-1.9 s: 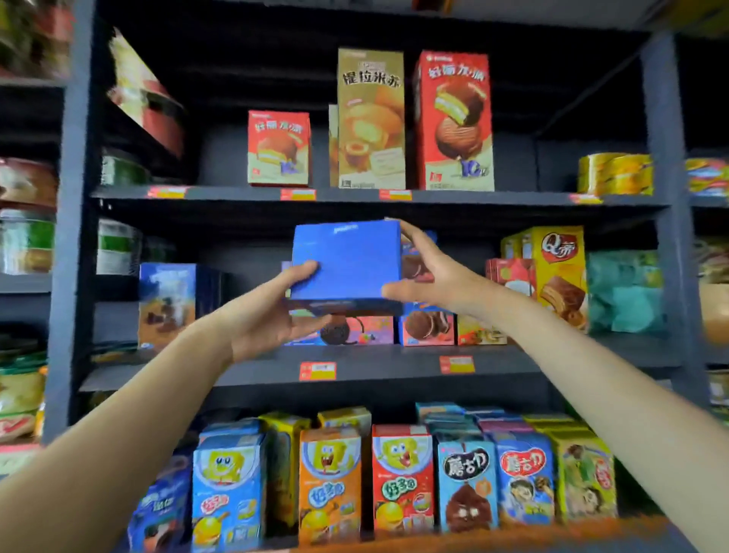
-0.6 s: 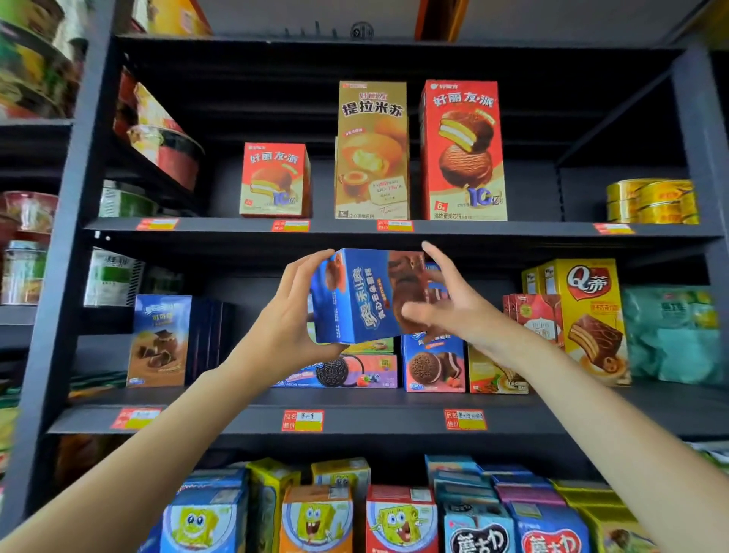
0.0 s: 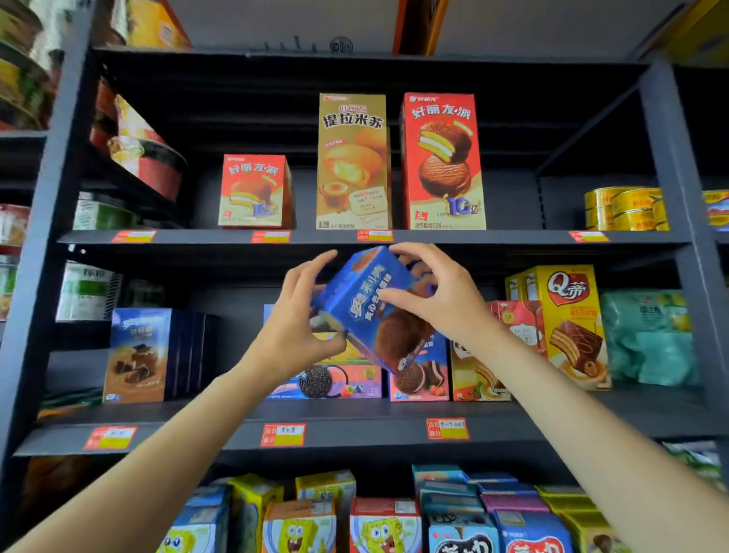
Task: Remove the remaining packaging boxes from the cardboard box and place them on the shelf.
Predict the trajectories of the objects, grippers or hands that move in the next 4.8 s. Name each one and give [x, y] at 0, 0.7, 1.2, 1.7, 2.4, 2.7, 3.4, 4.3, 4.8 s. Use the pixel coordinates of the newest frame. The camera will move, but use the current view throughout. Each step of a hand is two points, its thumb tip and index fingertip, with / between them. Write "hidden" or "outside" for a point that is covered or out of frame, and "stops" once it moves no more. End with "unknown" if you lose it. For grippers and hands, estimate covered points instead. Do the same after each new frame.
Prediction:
blue Oreo cake box: [378, 308] [362, 314] [421, 290] [416, 290] [409, 294] stops
left hand: [342, 332]/[339, 256] [325, 326]/[331, 302] [403, 316]/[393, 263] [401, 304]/[392, 274] [367, 357]/[370, 333] [168, 529]/[167, 506] unknown
right hand: [378, 291]/[385, 249] [373, 333]/[391, 263] [428, 301]/[454, 250] [422, 292]/[444, 262] [402, 324]/[399, 299] [176, 532]/[173, 488] unknown

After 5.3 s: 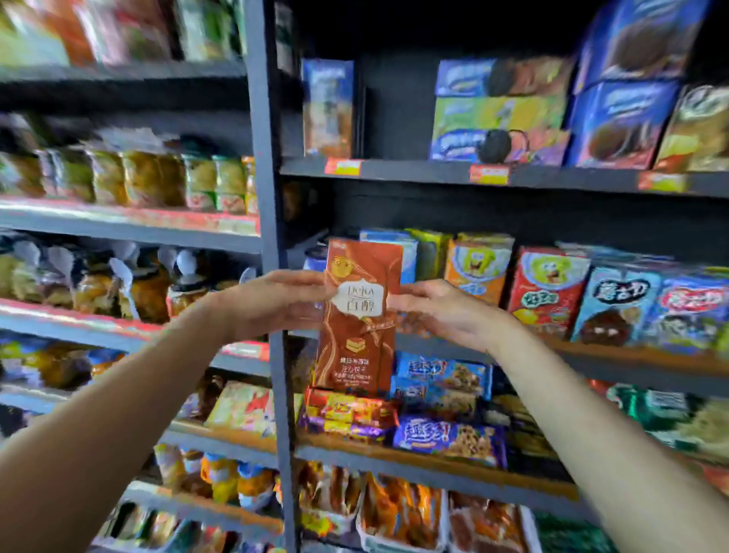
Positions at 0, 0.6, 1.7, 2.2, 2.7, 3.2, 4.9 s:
brown Pejoy box: [359, 316] outside outside outside outside stops
red Pejoy box: outside outside outside outside outside outside [477, 250]
left hand: [342, 296]/[345, 295] [707, 13]/[724, 23] outside outside [658, 129]/[668, 100] [158, 509]/[165, 484] [480, 274]/[469, 268]
right hand: [383, 306]/[380, 307] [666, 77]/outside outside outside outside [202, 483]/[201, 456] [503, 240]/[509, 229]

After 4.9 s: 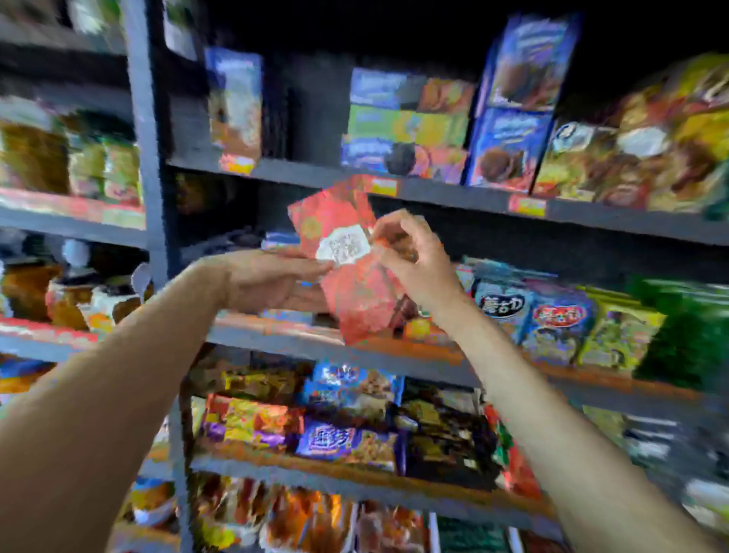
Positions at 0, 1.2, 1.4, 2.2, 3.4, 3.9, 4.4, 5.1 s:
red Pejoy box: [347, 259] outside [710, 138] [688, 136] hidden hidden hidden hidden
left hand: [338, 283]/[347, 276] [624, 117]/[625, 105] [615, 127]/[622, 113] [609, 137]/[616, 118] outside outside outside outside
right hand: [370, 251]/[370, 241] [643, 161]/outside [629, 180]/outside [606, 173]/[701, 114] outside outside outside outside

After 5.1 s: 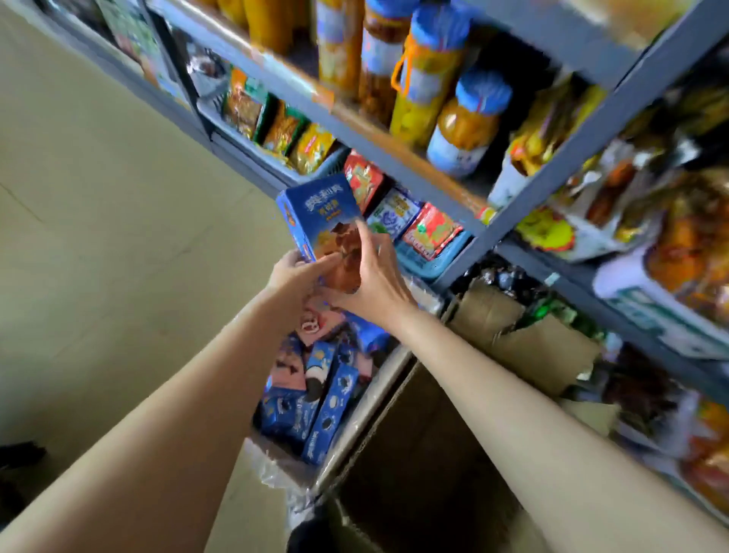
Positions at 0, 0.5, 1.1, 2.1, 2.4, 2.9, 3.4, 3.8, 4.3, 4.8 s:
blue and pink Oreo wafer box: [288, 365] [288, 365] [288, 365] [288, 365] [288, 365] [288, 365] [296, 361] [440, 219] hidden hidden

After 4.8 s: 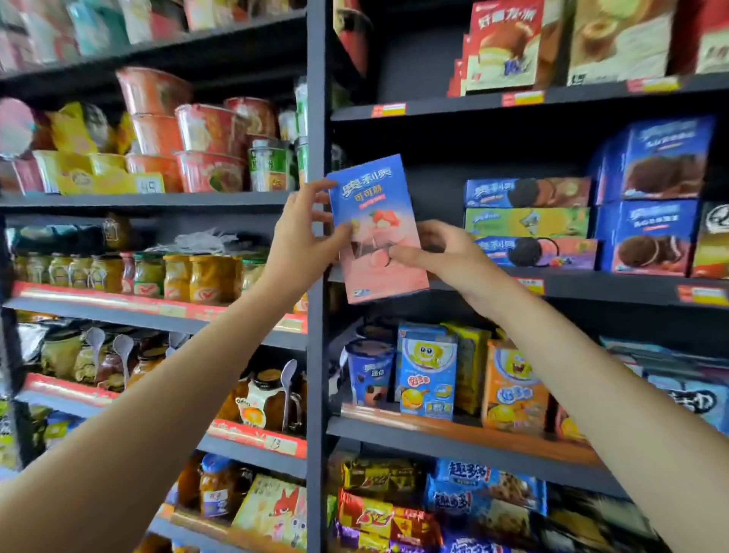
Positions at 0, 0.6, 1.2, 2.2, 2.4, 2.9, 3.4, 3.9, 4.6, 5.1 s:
blue and pink Oreo wafer box: [377, 229] [404, 220] [389, 218] hidden hidden hidden hidden hidden [354, 217] [354, 217]
long blue Oreo cookie box: outside outside outside outside outside outside outside outside [275, 454] [430, 282]
left hand: [348, 219]/[339, 184] [369, 253]/[370, 252] [361, 256]/[356, 216] [239, 428]/[245, 404] outside outside outside outside [255, 457]/[293, 403] [396, 304]/[405, 231]
right hand: [388, 253]/[397, 236] [401, 236]/[426, 229] [384, 238]/[415, 235] [263, 385]/[250, 390] outside outside outside outside [300, 497]/[321, 427] [454, 307]/[444, 227]

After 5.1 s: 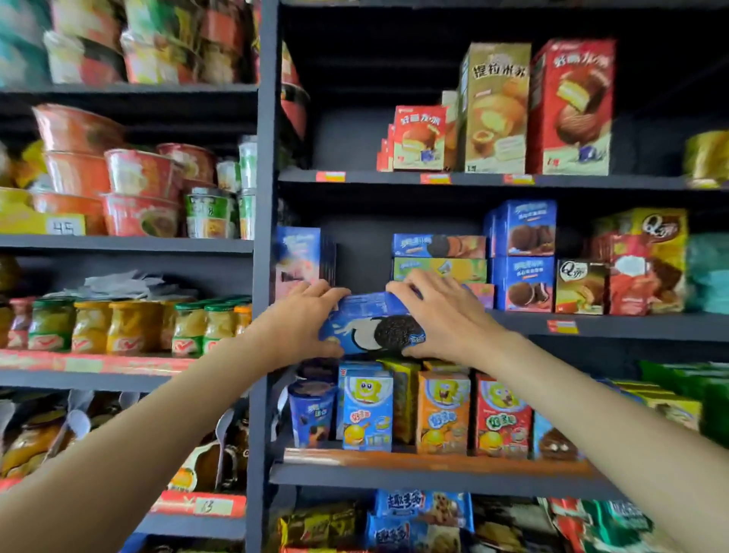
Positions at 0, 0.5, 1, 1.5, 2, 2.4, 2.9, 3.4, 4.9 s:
long blue Oreo cookie box: [374, 326] [426, 258] [438, 263] [434, 257] [427, 272] [417, 266] [419, 274] [431, 258] [445, 267]
left hand: [346, 346]/[351, 282] [374, 288]/[389, 238] [396, 278]/[392, 250] [414, 282]/[390, 251] [399, 291]/[388, 252] [383, 290]/[371, 251] [374, 279]/[382, 243] [392, 255]/[394, 256] [404, 292]/[403, 269]
right hand: [394, 346]/[384, 280] [449, 290]/[450, 237] [467, 280]/[462, 239] [467, 275]/[476, 241] [459, 290]/[453, 256] [456, 277]/[462, 244] [445, 290]/[452, 264] [464, 277]/[480, 242] [471, 273]/[476, 239]

